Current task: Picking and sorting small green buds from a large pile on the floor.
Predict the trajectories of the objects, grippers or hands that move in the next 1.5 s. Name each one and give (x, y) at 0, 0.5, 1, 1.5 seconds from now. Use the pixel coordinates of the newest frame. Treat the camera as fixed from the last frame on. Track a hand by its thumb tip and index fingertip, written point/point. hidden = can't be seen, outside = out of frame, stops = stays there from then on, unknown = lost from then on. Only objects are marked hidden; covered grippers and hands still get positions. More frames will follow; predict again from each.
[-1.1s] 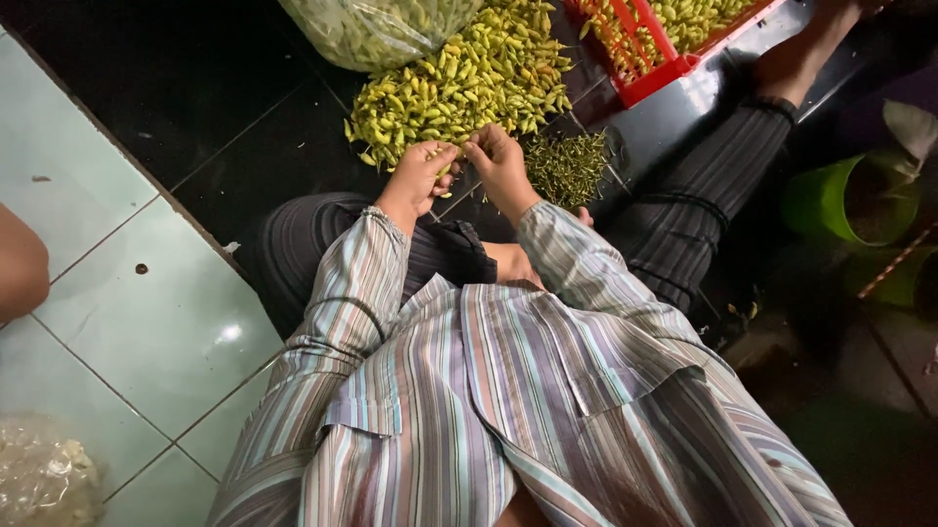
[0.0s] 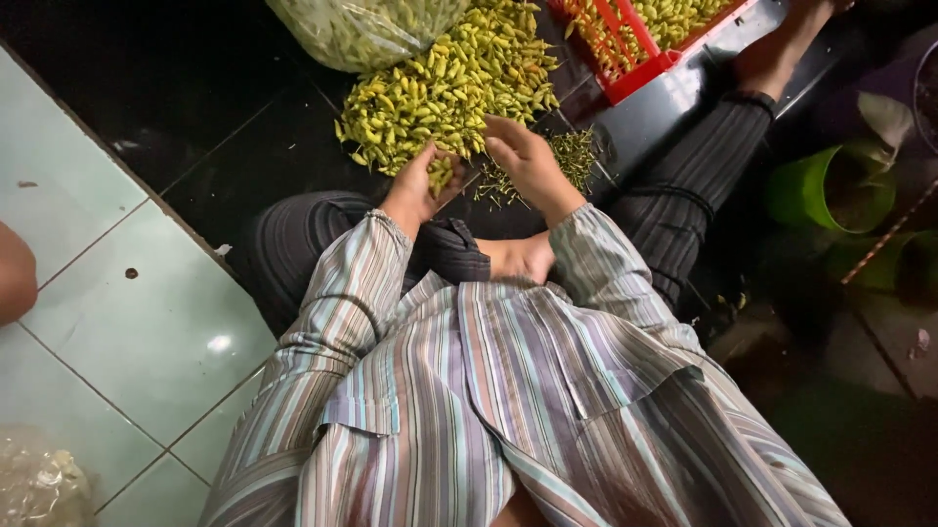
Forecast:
handful of small green buds: (440, 171) (598, 1) hidden hidden
left hand: (427, 140)/(451, 156) outside (387, 111)/(401, 119) (410, 120)/(413, 127)
right hand: (489, 138)/(485, 118) (542, 181)/(540, 171) (529, 166)/(530, 161) (459, 126)/(461, 133)

